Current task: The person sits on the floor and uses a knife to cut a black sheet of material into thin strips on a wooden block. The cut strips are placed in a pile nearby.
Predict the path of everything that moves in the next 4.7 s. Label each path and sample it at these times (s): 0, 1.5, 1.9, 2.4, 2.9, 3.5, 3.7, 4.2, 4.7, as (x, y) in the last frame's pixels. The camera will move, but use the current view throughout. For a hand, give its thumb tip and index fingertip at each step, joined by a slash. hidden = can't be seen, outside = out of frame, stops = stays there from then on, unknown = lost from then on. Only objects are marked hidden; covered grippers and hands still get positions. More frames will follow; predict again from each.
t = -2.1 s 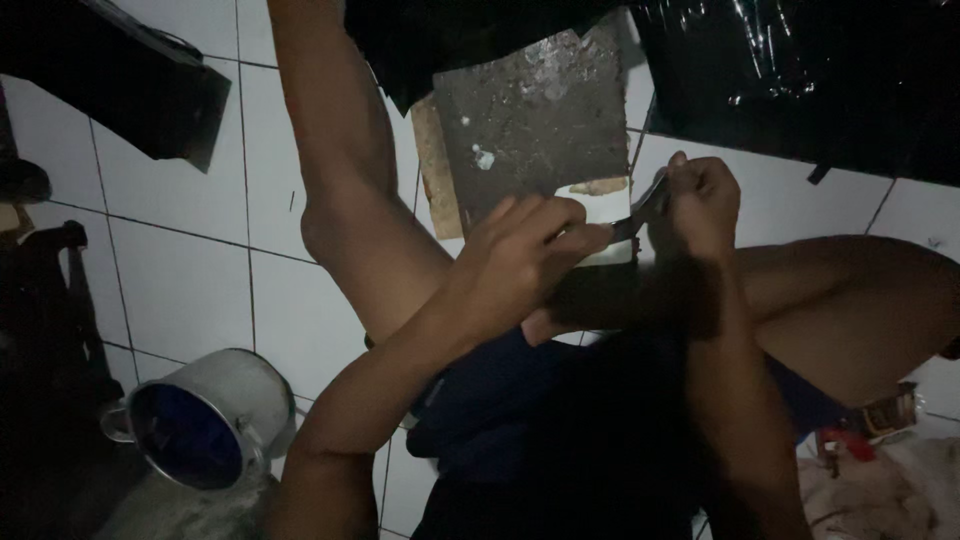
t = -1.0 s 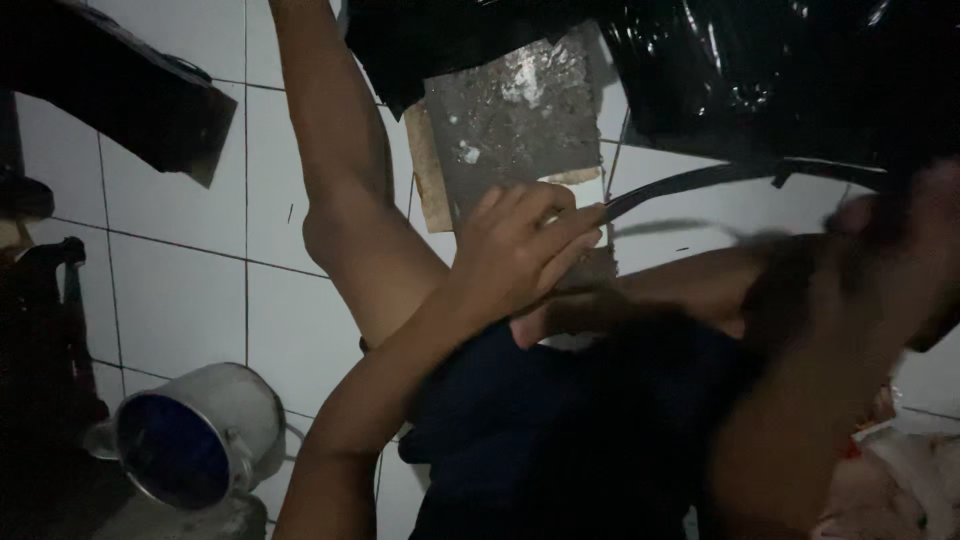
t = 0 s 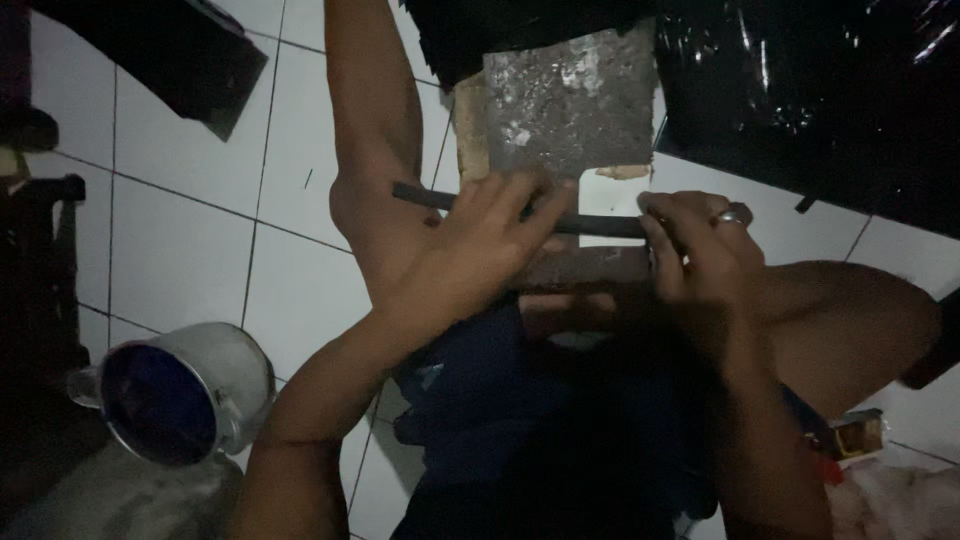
black strip: (525, 214) (503, 219) (508, 238) (625, 221) (629, 222) (632, 220) (634, 220) (643, 206) (638, 198)
left hand: (554, 247)/(572, 190) (599, 250)/(613, 231) (612, 241)/(634, 217) (582, 250)/(609, 225) (588, 251)/(615, 221) (592, 259)/(618, 222) (593, 245)/(619, 223) (591, 250)/(631, 222) (613, 242)/(640, 220)
right hand: (649, 219)/(645, 202) (671, 240)/(636, 223) (663, 205)/(660, 214) (660, 188)/(658, 208) (665, 169)/(662, 194) (666, 158)/(661, 177) (663, 156)/(663, 174) (665, 153)/(665, 168) (669, 151)/(663, 163)

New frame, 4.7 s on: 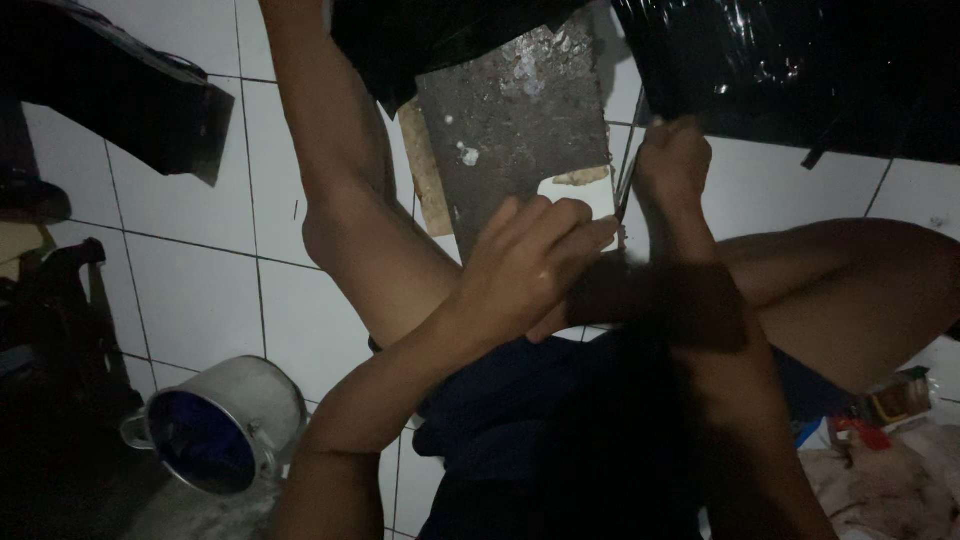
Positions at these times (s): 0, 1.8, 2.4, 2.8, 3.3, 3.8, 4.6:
black strip: hidden hidden hidden hidden (556, 230) (493, 249) (443, 251)
left hand: (589, 247)/(612, 224) outside unknown
right hand: (661, 126)/(657, 138) (802, 123)/(813, 110) (736, 194)/(735, 190) (721, 200)/(723, 195) (632, 232)/(631, 197) (612, 238)/(613, 207) (625, 243)/(609, 229)

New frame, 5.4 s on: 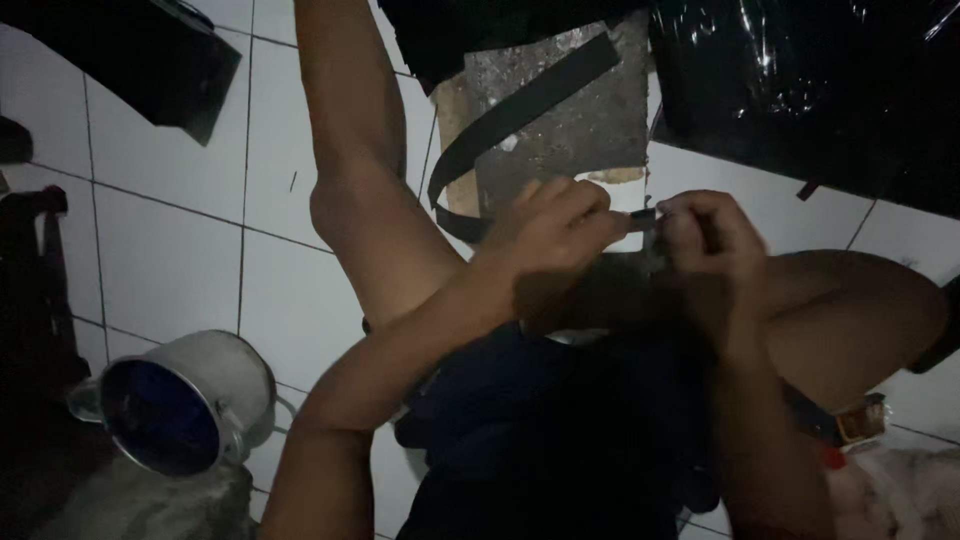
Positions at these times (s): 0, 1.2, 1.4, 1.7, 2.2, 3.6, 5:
black strip: (477, 229) (639, 219) (642, 218) (649, 210) (661, 195) (549, 207) (473, 221)
left hand: (608, 245)/(622, 226) (604, 238)/(618, 222) (606, 237)/(619, 221) (606, 238)/(625, 219) (601, 234)/(630, 217) (500, 237)/(517, 199) (604, 240)/(602, 216)
right hand: (670, 215)/(666, 205) (680, 165)/(668, 188) (685, 164)/(672, 185) (689, 158)/(673, 175) (701, 158)/(700, 169) (617, 290)/(619, 278) (614, 282)/(634, 241)

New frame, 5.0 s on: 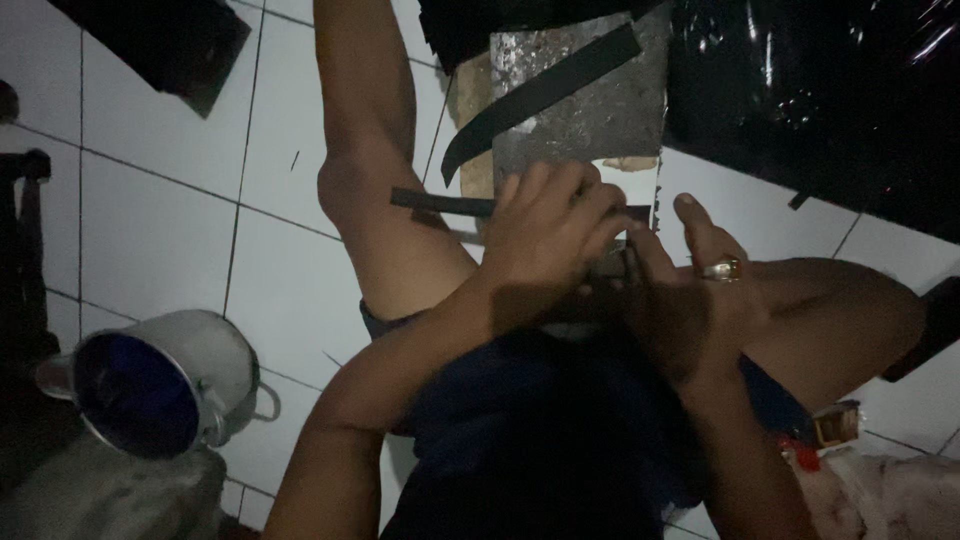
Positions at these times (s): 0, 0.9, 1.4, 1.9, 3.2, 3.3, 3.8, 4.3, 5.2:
black strip: (487, 207) (491, 211) (493, 214) (496, 220) (649, 223) (649, 222) (651, 220) (654, 216) (656, 196)
left hand: (619, 230)/(617, 207) (606, 264)/(619, 213) (611, 271)/(617, 222) (606, 249)/(627, 223) (609, 241)/(644, 222) (611, 239)/(643, 223) (615, 239)/(645, 222) (612, 244)/(647, 223) (640, 246)/(670, 215)
right hand: (622, 276)/(644, 235) (648, 239)/(638, 205) (653, 248)/(643, 219) (679, 247)/(665, 217) (688, 182)/(679, 201) (687, 178)/(676, 196) (688, 164)/(681, 181) (686, 158)/(682, 174) (702, 165)/(698, 176)

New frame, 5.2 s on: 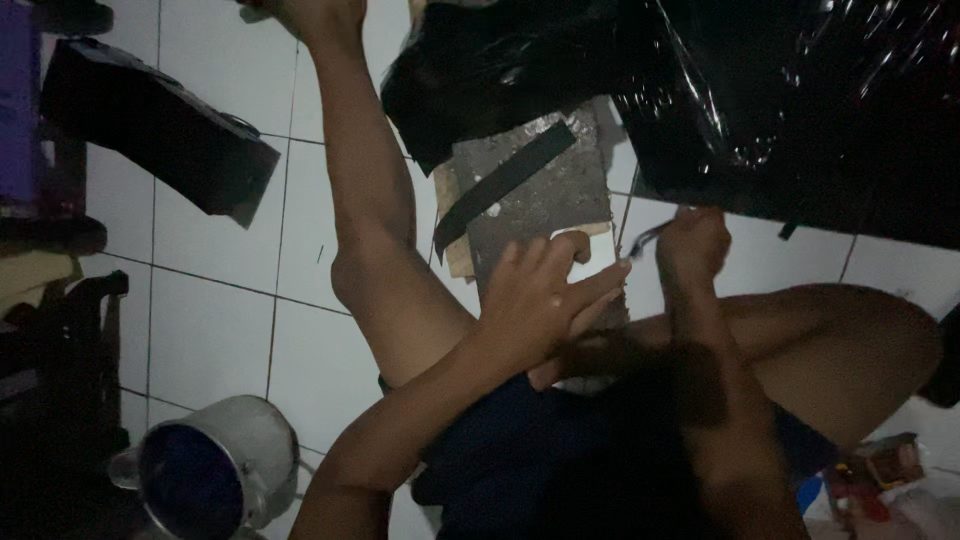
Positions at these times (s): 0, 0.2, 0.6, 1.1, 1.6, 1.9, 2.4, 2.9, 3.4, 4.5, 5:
black strip: (645, 240) (673, 224) hidden hidden hidden hidden hidden hidden hidden hidden hidden
black strip: (499, 181) (499, 181) (499, 181) (499, 181) (527, 152) (500, 206) (573, 257) (581, 273) (527, 278) (615, 276) (627, 289)
left hand: (607, 294)/(627, 265) (599, 301)/(620, 276) (589, 287)/(598, 259) (551, 259)/(557, 228) (511, 185)/(502, 160) (515, 219)/(513, 205) (527, 290)/(543, 266) (569, 320)/(559, 282) (566, 309)/(584, 287) (592, 322)/(601, 284) (579, 327)/(604, 295)
right hand: (684, 208)/(683, 218) (734, 210)/(732, 217) outside (765, 149)/(772, 138) (731, 258)/(737, 253) (717, 268)/(718, 255) (611, 295)/(594, 260) (606, 298)/(599, 265) (622, 306)/(604, 274) (639, 257)/(633, 274) (670, 242)/(658, 259)

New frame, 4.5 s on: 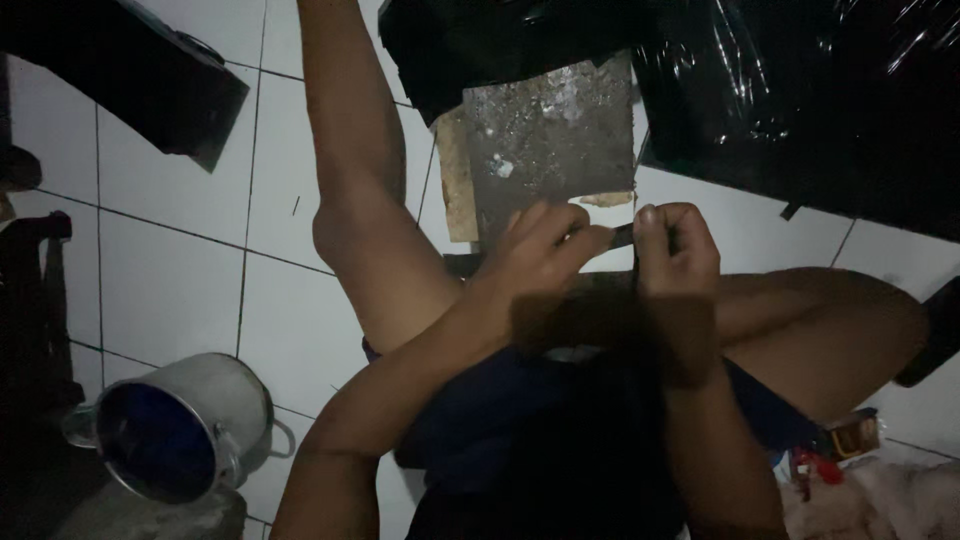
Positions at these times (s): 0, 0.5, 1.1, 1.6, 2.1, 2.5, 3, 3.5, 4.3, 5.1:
black strip: (612, 239) (628, 247) (637, 242) (657, 226) (732, 233) (613, 237) (530, 245) (489, 243) (499, 268) (614, 249)
left hand: (597, 279)/(608, 240) (583, 284)/(612, 250) (588, 265)/(620, 243) (608, 272)/(641, 242) (653, 268)/(664, 242) (580, 263)/(610, 216) (548, 269)/(559, 231) (596, 259)/(607, 241) (607, 273)/(627, 240) (574, 284)/(603, 252)
right hand: (647, 214)/(638, 232) (675, 203)/(659, 221) (674, 193)/(665, 211) (692, 200)/(683, 216) (835, 275)/(833, 273) (573, 364)/(584, 324) (629, 251)/(625, 224) (637, 258)/(629, 233) (652, 227)/(651, 233) (653, 210)/(648, 229)

